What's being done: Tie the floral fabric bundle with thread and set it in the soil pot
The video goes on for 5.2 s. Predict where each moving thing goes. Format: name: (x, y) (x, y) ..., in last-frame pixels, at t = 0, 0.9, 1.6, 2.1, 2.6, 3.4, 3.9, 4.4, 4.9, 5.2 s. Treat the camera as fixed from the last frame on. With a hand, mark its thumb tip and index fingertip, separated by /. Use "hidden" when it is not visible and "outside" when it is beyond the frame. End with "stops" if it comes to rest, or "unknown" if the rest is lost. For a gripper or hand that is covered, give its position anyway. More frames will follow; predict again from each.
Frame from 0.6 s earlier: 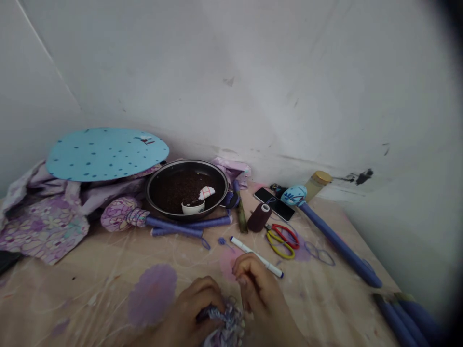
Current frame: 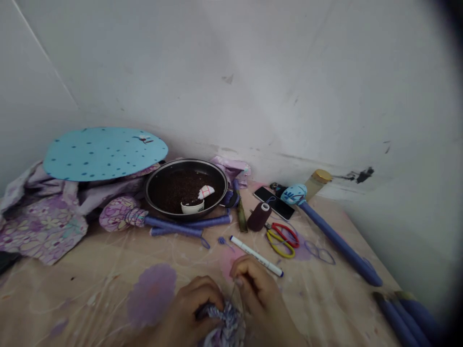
sewing needle with thin thread: (237, 280) (244, 263) hidden hidden hidden hidden hidden hidden hidden hidden
left hand: (227, 322)/(222, 317) (206, 327)/(224, 298) (213, 315)/(222, 302) (217, 316)/(221, 304) (215, 316)/(221, 305) (216, 315)/(220, 304) (219, 319)/(218, 298) (228, 319)/(221, 303) (228, 320)/(224, 308) (228, 320)/(223, 308)
right hand: (238, 275)/(234, 286) (260, 260)/(255, 261) (242, 304)/(228, 307) (240, 313)/(230, 317) (242, 312)/(230, 315) (240, 312)/(229, 316) (238, 305)/(227, 311) (237, 305)/(231, 312) (238, 308)/(230, 316) (235, 305)/(230, 315)

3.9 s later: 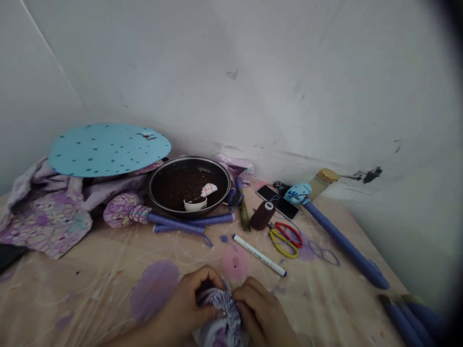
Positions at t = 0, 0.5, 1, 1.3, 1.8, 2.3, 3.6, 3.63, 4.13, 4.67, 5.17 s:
left hand: (221, 316)/(221, 296) (231, 317)/(224, 300) (232, 319)/(227, 305) (231, 319)/(226, 306) (229, 316)/(223, 299) (231, 318)/(225, 301) (231, 313)/(226, 308) (232, 313)/(226, 308) (232, 313)/(227, 305) (230, 315)/(224, 305) (226, 316)/(222, 303)
right hand: (241, 303)/(230, 309) (240, 303)/(233, 310) (241, 306)/(233, 314) (238, 303)/(233, 313) (238, 302)/(234, 311) (236, 304)/(236, 315) (237, 302)/(235, 312) (237, 302)/(235, 312) (233, 304)/(232, 301) stops

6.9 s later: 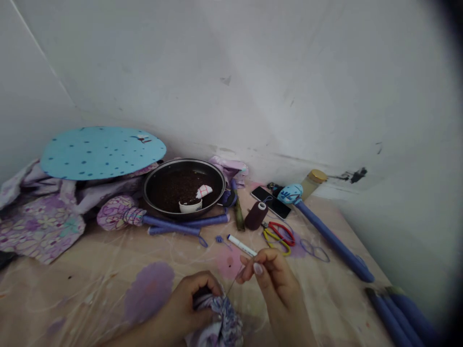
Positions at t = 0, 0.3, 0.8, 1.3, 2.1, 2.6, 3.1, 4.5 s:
gathered purple floral fabric bundle: (218, 321) (212, 316) (214, 300) (213, 305) (211, 307) stops
left hand: (223, 316)/(219, 303) (222, 303)/(220, 295) (217, 316)/(214, 285) (211, 298)/(215, 276) (213, 291)/(215, 278) (209, 291)/(212, 288) (210, 294)/(212, 289) (212, 297)/(215, 283)
right hand: (257, 262)/(254, 267) (228, 312)/(223, 291) (228, 295)/(229, 287) (230, 302)/(226, 290) (239, 273)/(232, 276) (230, 295)/(222, 299) (232, 298)/(224, 304) (228, 284)/(225, 296)

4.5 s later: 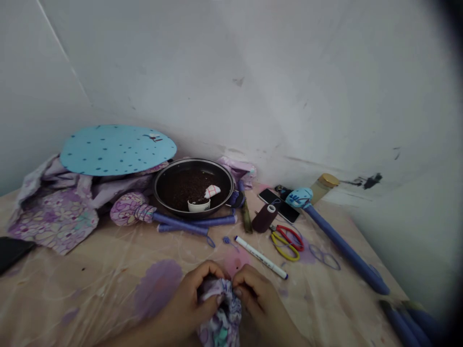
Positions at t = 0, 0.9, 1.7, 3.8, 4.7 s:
gathered purple floral fabric bundle: (221, 311) (220, 313) (219, 316) (218, 322) (223, 315)
left hand: (222, 297)/(225, 284) (221, 291)/(223, 289) (219, 296)/(226, 287) (214, 312)/(227, 306) (214, 312)/(227, 298)
right hand: (238, 285)/(234, 298) (239, 287)/(235, 298) (236, 295)/(234, 302) unknown

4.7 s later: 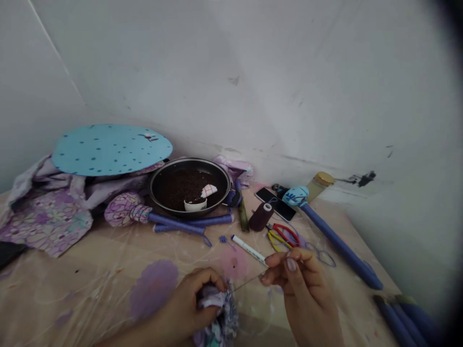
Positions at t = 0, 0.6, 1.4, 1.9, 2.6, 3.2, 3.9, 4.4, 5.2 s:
gathered purple floral fabric bundle: (218, 314) (219, 314) (220, 291) (220, 287) (223, 278) (212, 316) (214, 315) stops
sewing needle with thin thread: (257, 277) (251, 279) hidden hidden hidden hidden (241, 281) hidden hidden
left hand: (210, 312)/(223, 297) (213, 305)/(222, 293) (212, 282)/(206, 295) (218, 293)/(210, 297) (206, 279)/(209, 286) (206, 293)/(218, 293) (213, 306)/(229, 281) (214, 306)/(222, 303) (213, 301)/(220, 301)
right hand: (286, 259)/(285, 261) (276, 265)/(270, 270) (235, 287)/(239, 291) (234, 288)/(238, 293) (234, 286)/(242, 295) (229, 305)/(239, 309) (258, 286)/(248, 286) (245, 290)/(237, 299) (247, 303)/(231, 307)

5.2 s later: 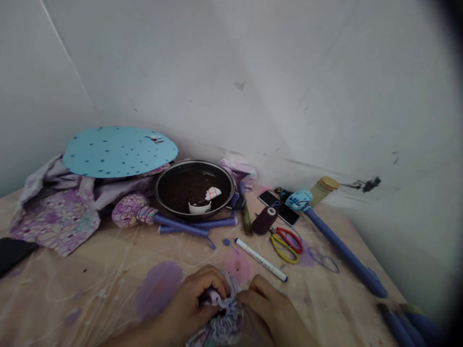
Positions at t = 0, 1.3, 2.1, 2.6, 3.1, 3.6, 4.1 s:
left hand: (218, 304)/(225, 305) (217, 307)/(229, 302) (216, 307)/(225, 301) (216, 306)/(224, 297) (215, 304)/(224, 298) (218, 300)/(224, 304) (215, 309)/(231, 322)
right hand: (251, 307)/(235, 310) (241, 303)/(229, 309) (242, 302)/(234, 311) (244, 304)/(234, 312) (244, 306)/(235, 310) (233, 309)/(234, 305) (235, 311)/(232, 321)

